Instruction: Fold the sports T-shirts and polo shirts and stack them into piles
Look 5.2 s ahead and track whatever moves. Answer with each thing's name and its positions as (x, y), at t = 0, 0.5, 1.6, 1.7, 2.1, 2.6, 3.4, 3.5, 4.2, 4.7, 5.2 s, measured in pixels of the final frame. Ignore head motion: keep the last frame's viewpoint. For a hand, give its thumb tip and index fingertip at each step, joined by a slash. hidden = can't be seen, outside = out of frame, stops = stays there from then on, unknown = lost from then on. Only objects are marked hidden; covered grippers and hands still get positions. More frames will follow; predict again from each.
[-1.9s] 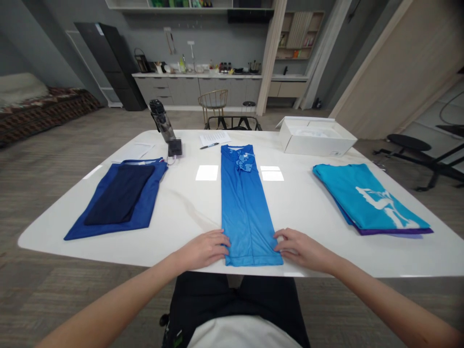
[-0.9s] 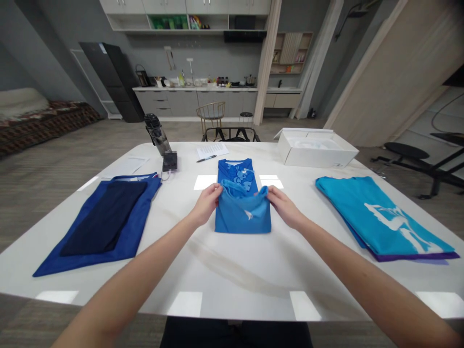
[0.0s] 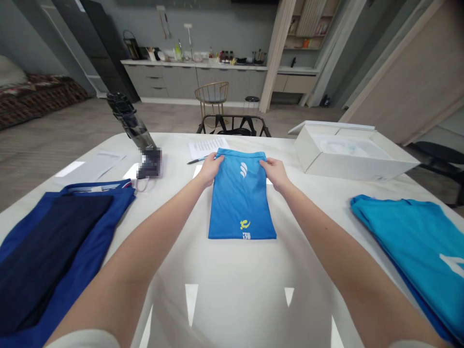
blue gradient sports T-shirt: (241, 196) (241, 200) (242, 200) (241, 199) (241, 197) (240, 201) (243, 212) (242, 211) (251, 294) (249, 271) (252, 280)
left hand: (225, 159)/(224, 158) (221, 165)/(222, 161) (239, 179)/(235, 169) (237, 180)/(233, 169) (242, 202)/(243, 190) (243, 225)/(244, 207) (207, 241)/(214, 237) (209, 245)/(215, 240) (220, 282)/(220, 278) (223, 217)/(215, 208) (228, 211)/(226, 212)
right hand: (259, 163)/(258, 166) (260, 167)/(257, 163) (242, 177)/(245, 170) (247, 177)/(251, 169) (244, 201)/(243, 187) (245, 221)/(246, 204) (274, 242)/(270, 238) (275, 246)/(272, 243) (282, 284)/(283, 281) (263, 218)/(272, 219) (283, 221)/(284, 224)

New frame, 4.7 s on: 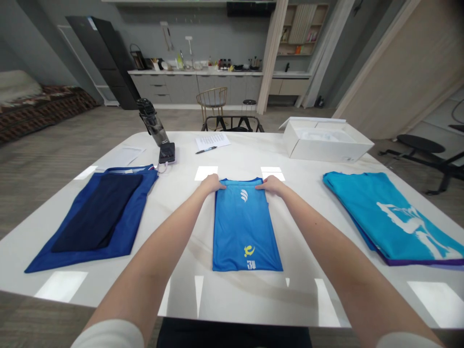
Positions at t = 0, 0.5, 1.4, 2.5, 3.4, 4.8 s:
blue gradient sports T-shirt: (245, 224) (247, 221) hidden (412, 217) (399, 220) (399, 220)
left hand: (226, 188)/(219, 183) (229, 177)/(227, 179) outside (351, 177)/(346, 178) (352, 218)/(354, 207) (82, 220)/(71, 219)
right hand: (255, 188)/(262, 189) (267, 182)/(268, 186) unknown

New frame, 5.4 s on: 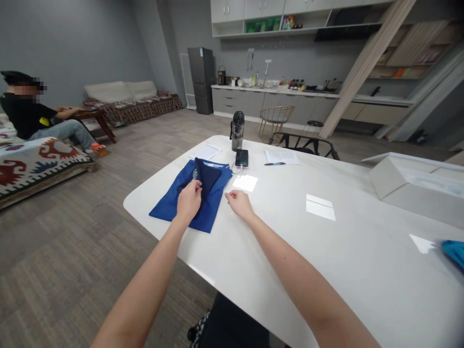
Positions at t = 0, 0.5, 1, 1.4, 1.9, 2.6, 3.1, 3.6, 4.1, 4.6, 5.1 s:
navy T-shirt with patterned shoulders: (204, 179) (313, 228) (357, 249) (363, 247) (400, 280) (361, 243) (366, 244) (337, 228) (331, 220) (362, 225) (399, 277)
left hand: (201, 190)/(204, 186) (354, 261)/(364, 275) (331, 231)/(329, 224) (310, 217)/(318, 220) (278, 216)/(270, 205) (266, 191)/(264, 192) (282, 198)/(278, 189) (277, 189)/(274, 187) (287, 176)/(284, 174) (342, 242)/(340, 243) (335, 276)/(339, 281)
right hand: (226, 193)/(226, 199) (341, 229)/(342, 238) (347, 234)/(344, 226) (375, 257)/(372, 254) (326, 244)/(326, 245) (354, 225)/(357, 234) (325, 226)/(334, 219) (372, 213)/(372, 216) (364, 199)/(368, 201) (351, 227)/(347, 226) (368, 302)/(365, 298)

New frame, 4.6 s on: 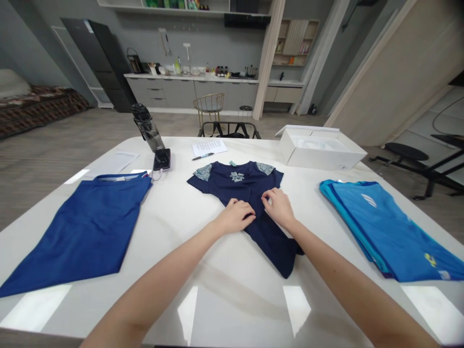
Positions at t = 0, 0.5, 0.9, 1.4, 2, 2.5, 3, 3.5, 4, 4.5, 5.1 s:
navy T-shirt with patterned shoulders: (250, 203) (247, 216) (239, 240) (240, 243) (245, 255) (248, 254) (247, 256) (245, 244) (244, 238) (252, 234) (249, 227)
left hand: (254, 217)/(255, 218) (250, 254)/(255, 255) (196, 276)/(208, 274) (205, 310)/(220, 309) (167, 335)/(176, 330) (222, 264)/(225, 250) (232, 237)/(228, 220) (229, 181)/(222, 174) (243, 180)/(242, 171) (264, 173)/(267, 169) (262, 164)/(265, 161)
right hand: (264, 198)/(263, 198) (278, 260)/(277, 256) (268, 287)/(270, 273) (261, 289)/(261, 287) (336, 328)/(331, 322) (290, 264)/(286, 254) (290, 218)/(291, 216) (283, 184)/(284, 184) (284, 178)/(287, 176) (284, 182)/(287, 180) (273, 166)/(277, 167)

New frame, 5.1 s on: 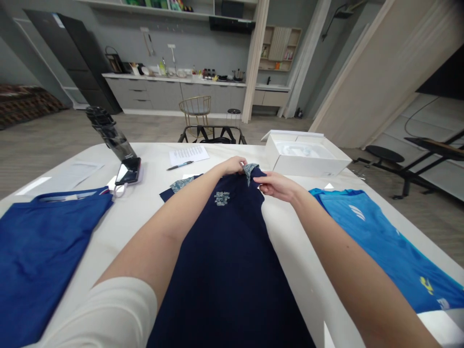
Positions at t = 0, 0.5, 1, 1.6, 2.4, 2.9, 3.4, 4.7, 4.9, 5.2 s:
navy T-shirt with patterned shoulders: (226, 253) (210, 263) (211, 260) (204, 284) (193, 312) (191, 298) (190, 291) (187, 317) (189, 313) (193, 298)
left hand: (244, 174)/(247, 170) (205, 174)/(206, 176) (198, 184)/(200, 177) (214, 228)/(216, 213) (211, 326)/(224, 327) outside outside outside outside (175, 283)/(182, 270)
right hand: (252, 181)/(258, 180) (217, 178)/(216, 179) (227, 181)/(229, 178) (224, 224)/(223, 213) outside outside outside outside outside (221, 300)/(225, 297)

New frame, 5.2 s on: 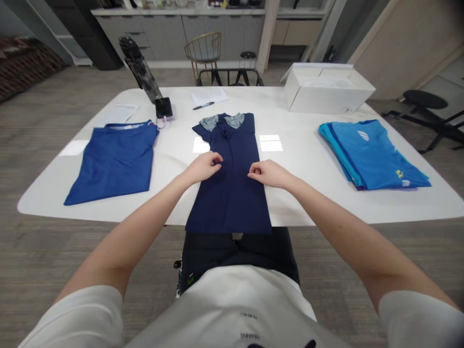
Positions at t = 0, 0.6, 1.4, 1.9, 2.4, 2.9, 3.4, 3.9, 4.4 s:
navy T-shirt with patterned shoulders: (231, 176) (235, 184) (234, 171) (233, 165) (238, 174) (236, 173) (238, 180) (240, 172) (243, 170)
left hand: (220, 166)/(222, 162) (209, 123)/(206, 117) (202, 117)/(196, 120) (218, 87)/(214, 93) (232, 113)/(235, 113) (240, 121)/(240, 123) (237, 143)/(233, 140) (228, 164)/(225, 163) (228, 180)/(228, 177)
right hand: (249, 175)/(251, 176) (226, 118)/(231, 117) (214, 112)/(212, 109) (221, 101)/(220, 100) (240, 115)/(246, 119) (244, 110)/(245, 111) (249, 119)/(249, 115) (234, 153)/(230, 152) (242, 153)/(238, 153)

